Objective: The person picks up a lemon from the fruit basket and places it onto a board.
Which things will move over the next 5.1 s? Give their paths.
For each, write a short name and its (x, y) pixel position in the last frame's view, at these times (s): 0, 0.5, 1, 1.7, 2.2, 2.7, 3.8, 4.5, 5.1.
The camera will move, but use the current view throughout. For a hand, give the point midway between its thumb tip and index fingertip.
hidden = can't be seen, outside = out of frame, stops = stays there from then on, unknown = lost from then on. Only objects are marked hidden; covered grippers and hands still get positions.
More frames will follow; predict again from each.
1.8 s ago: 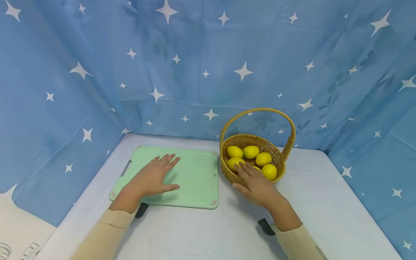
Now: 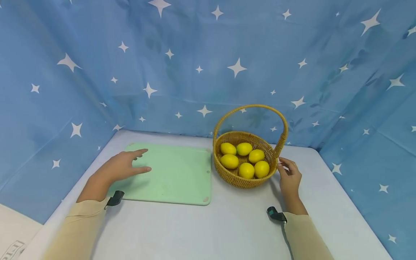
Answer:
yellow lemon: (229, 161) (229, 161) (229, 161) (235, 164) (235, 164) (235, 163) (237, 159) (219, 152) (204, 152)
left hand: (152, 161) (212, 175) (242, 168) (243, 168) (239, 167) (240, 165) (241, 160) (224, 153) (208, 154)

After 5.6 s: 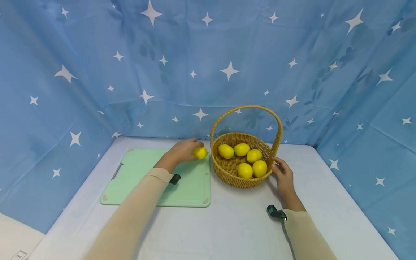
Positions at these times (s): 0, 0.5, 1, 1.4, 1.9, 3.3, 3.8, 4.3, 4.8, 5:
left hand: (204, 153) (202, 153) (203, 154) (203, 155) (204, 154) (241, 166) (250, 169) stops

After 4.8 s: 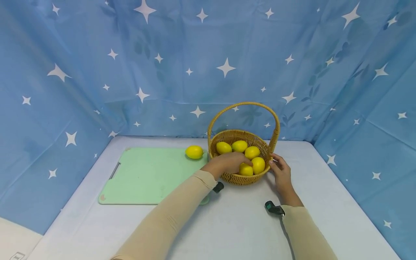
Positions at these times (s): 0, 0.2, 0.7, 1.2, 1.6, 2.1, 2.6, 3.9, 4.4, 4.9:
yellow lemon: (246, 170) (245, 170) (245, 170) (239, 165) (234, 161) (228, 158) (211, 159) (171, 151) stops
left hand: (250, 167) (250, 168) (250, 168) (244, 166) (238, 163) (232, 161) (215, 160) (174, 152) (171, 153) (170, 153)

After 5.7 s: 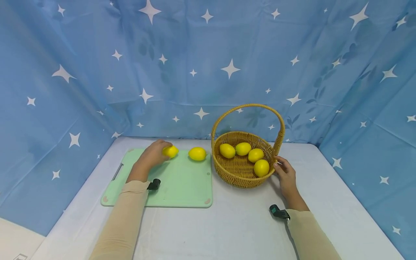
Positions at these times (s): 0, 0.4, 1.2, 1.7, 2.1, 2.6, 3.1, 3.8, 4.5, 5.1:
left hand: (173, 152) (175, 151) (216, 163) (239, 167) (252, 168) (266, 173) (272, 172) (263, 168) (267, 170) (259, 168)

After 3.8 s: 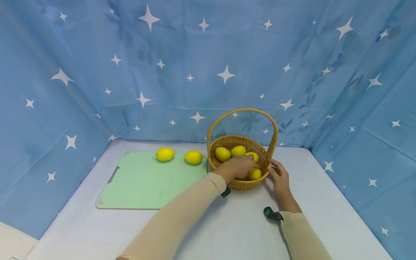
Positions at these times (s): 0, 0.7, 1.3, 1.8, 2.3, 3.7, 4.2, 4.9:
yellow lemon: (255, 174) (255, 174) (249, 171) (239, 165) (229, 163) (178, 162) (163, 163) (148, 160)
left hand: (258, 171) (261, 172) (253, 170) (243, 166) (232, 163) (180, 163) (166, 164) (151, 160)

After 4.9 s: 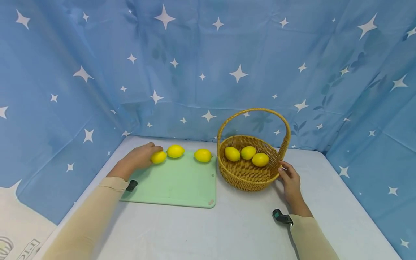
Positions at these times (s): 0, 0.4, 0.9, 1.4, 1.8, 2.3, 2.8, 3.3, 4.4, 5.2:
yellow lemon: (159, 157) (153, 154) (150, 151) (150, 150) (152, 150) (150, 149) (151, 149) (150, 150) stops
left hand: (162, 156) (157, 154) (153, 150) (153, 149) (156, 151) (155, 150) (156, 150) (155, 150) (187, 160) (225, 162)

